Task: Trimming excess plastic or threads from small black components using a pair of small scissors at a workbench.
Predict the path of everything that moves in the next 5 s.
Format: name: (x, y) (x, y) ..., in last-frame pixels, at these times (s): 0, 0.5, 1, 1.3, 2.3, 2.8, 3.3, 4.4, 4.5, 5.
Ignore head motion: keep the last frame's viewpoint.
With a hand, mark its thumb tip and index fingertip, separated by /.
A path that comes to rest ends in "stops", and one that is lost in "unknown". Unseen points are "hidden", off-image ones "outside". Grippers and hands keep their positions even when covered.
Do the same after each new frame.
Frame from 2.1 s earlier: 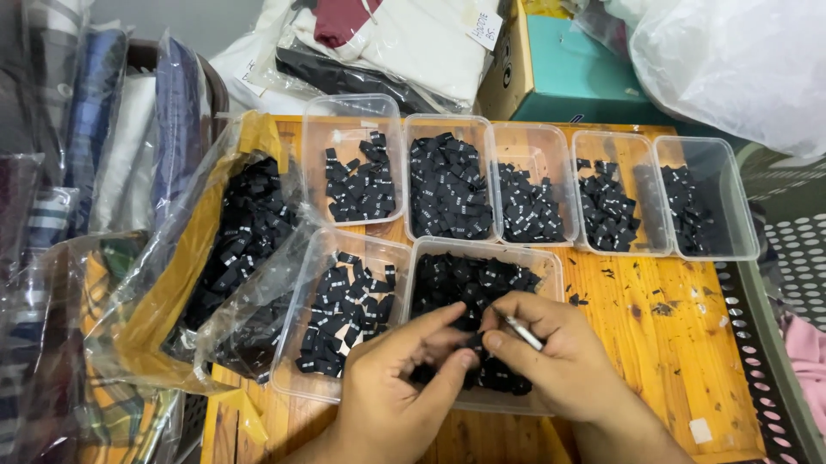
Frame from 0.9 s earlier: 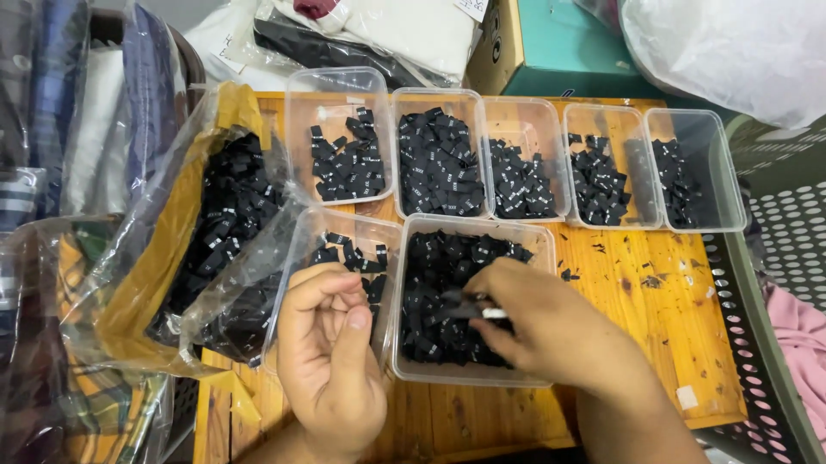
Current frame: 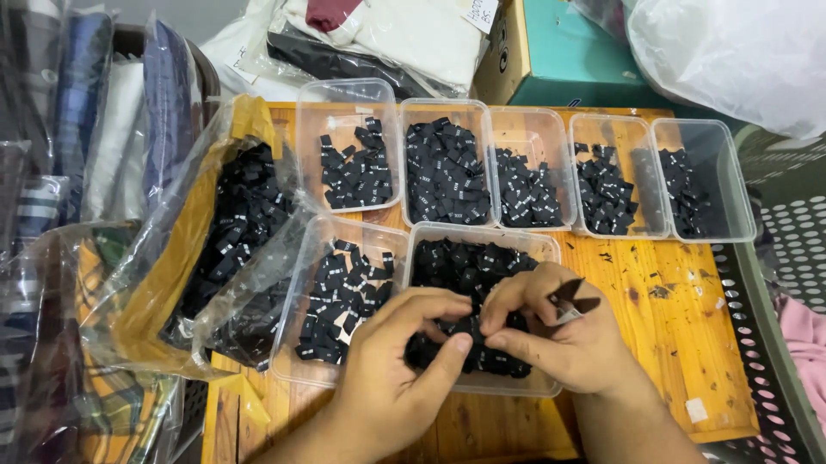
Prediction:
small black thread snips: (569, 305) (559, 340) (534, 322) (607, 229) (571, 155) (565, 243) (554, 288) (562, 302) (562, 303) (552, 306)
small black size label: (475, 327) (475, 343) (468, 329) (561, 233) (525, 193) hidden hidden hidden hidden hidden
small black size label: hidden hidden (463, 326) (462, 320) (448, 307) (462, 317) (469, 324) (462, 335) (462, 329) (449, 336)
left hand: (461, 338)/(467, 310) (466, 342)/(473, 329) (462, 331)/(460, 329) (456, 323)/(449, 321) (445, 315)/(436, 304) (462, 326)/(447, 322) (473, 335)/(456, 326) (476, 353)/(457, 317) (467, 344)/(456, 317) (448, 339)/(440, 301)
right hand: (494, 336)/(547, 318) (488, 346)/(541, 345) (474, 338)/(521, 332) (566, 237)/(580, 244) (529, 191)/(574, 191) (500, 273)/(506, 262) (488, 323)/(538, 315) (489, 322)/(541, 316) (488, 324)/(541, 318) (495, 321)/(538, 323)

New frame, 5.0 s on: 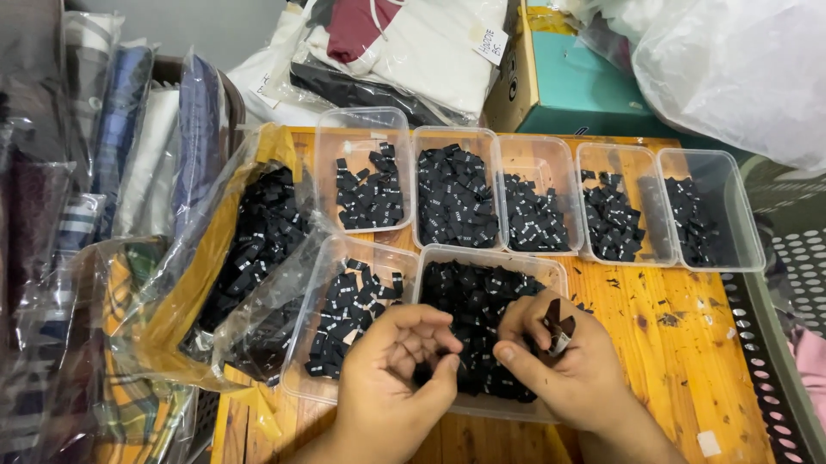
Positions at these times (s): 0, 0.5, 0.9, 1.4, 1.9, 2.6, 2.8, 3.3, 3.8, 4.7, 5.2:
small black thread snips: (558, 330) (484, 342) (484, 342) (483, 341) (482, 343) (492, 336) (495, 330) (504, 324) (519, 329) (490, 333) (478, 345)
small black size label: (457, 357) (450, 335) (446, 336) (450, 336) (449, 337) (449, 336) (446, 332) (455, 329) (449, 333) (452, 334) (440, 336)
left hand: (455, 359)/(449, 322) (447, 341)/(434, 305) (442, 342)/(427, 305) (446, 344)/(427, 308) (444, 345)/(426, 311) (443, 342)/(428, 313) (439, 341)/(440, 335) (448, 345)/(451, 322) (434, 338)/(446, 334) (447, 341)/(454, 323) (439, 345)/(437, 315)
right hand: (501, 344)/(543, 346) (511, 347)/(492, 347) (493, 354)/(488, 338) (493, 355)/(488, 338) (491, 356)/(486, 336) (499, 347)/(492, 333) (504, 341)/(496, 326) (519, 331)/(508, 325) (538, 333)/(514, 329) (503, 340)/(493, 327) (487, 355)/(478, 341)

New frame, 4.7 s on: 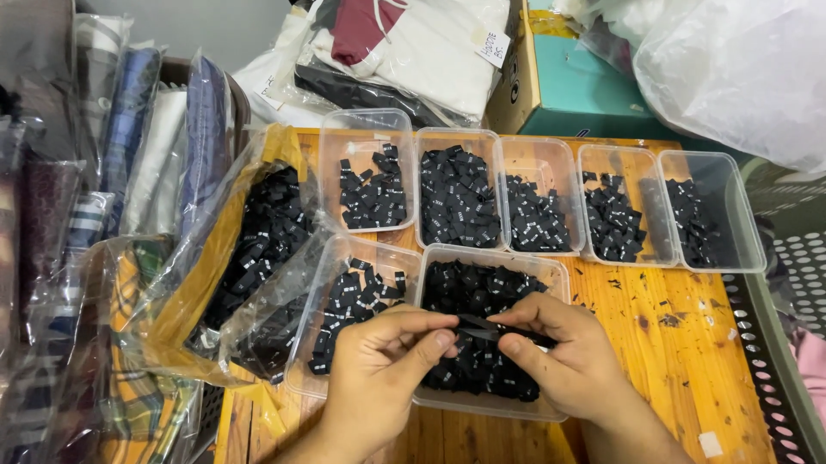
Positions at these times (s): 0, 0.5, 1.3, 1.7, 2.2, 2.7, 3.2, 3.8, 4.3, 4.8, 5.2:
small black thread snips: (493, 331) (481, 343) (480, 339) (480, 340) (479, 341) (480, 341) (480, 341) (479, 343) (479, 343) (479, 343) (487, 337)
left hand: (450, 338)/(457, 321) (442, 342)/(440, 313) (445, 340)/(448, 334) (444, 342)/(447, 333) (441, 341)/(445, 332) (441, 341)/(445, 335) (441, 339)/(445, 333) (446, 345)/(446, 342) (443, 343)/(445, 340) (444, 340)/(449, 343) (445, 340)/(453, 343)
right hand: (505, 337)/(496, 326) (489, 353)/(481, 339) (490, 355)/(485, 331) (488, 357)/(483, 330) (487, 358)/(484, 332) (487, 357)/(485, 333) (487, 355)/(485, 331) (487, 361)/(485, 334) (486, 362)/(486, 335) (487, 361)/(487, 334) (495, 350)/(490, 332)

